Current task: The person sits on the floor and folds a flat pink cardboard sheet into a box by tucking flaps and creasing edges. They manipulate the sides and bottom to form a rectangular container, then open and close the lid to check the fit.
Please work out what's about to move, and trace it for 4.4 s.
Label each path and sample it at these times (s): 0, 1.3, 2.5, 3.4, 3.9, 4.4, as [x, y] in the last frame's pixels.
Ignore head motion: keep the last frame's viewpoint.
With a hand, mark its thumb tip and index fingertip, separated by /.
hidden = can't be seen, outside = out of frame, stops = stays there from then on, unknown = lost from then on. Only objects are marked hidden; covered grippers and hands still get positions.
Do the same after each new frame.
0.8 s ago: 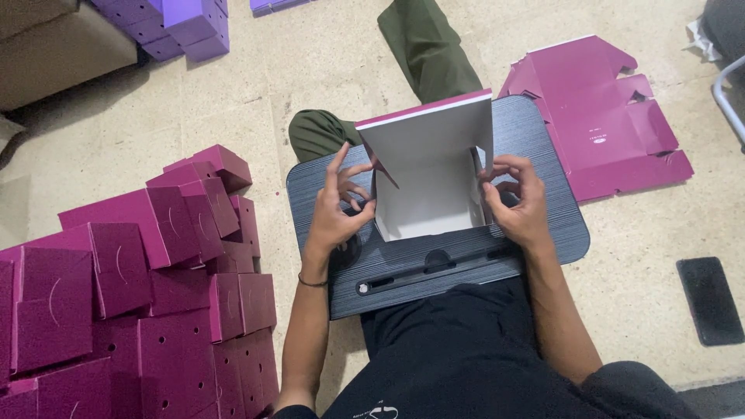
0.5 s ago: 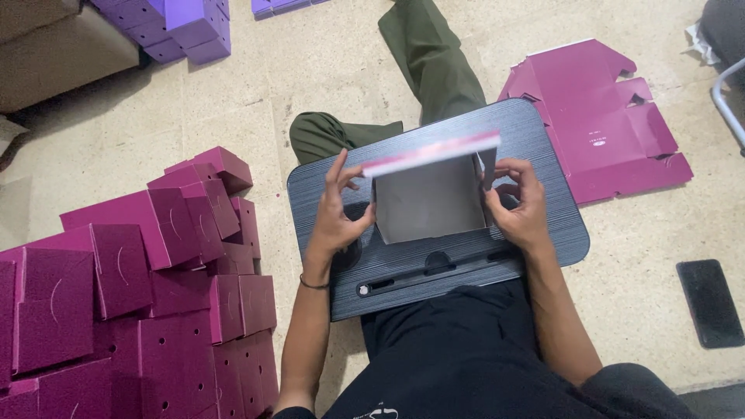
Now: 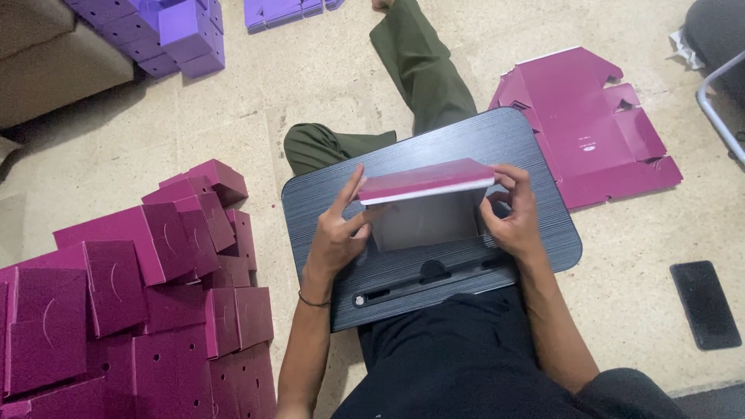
left hand: [370, 215]/[387, 213] [371, 214]/[358, 178] [373, 214]/[369, 192] [377, 227]/[364, 206] [370, 204]/[369, 182] [368, 197]/[369, 173]
right hand: [477, 196]/[491, 166] [476, 198]/[487, 161] [480, 197]/[486, 169] [468, 220]/[464, 184] [469, 216]/[468, 179] [470, 217]/[469, 179]

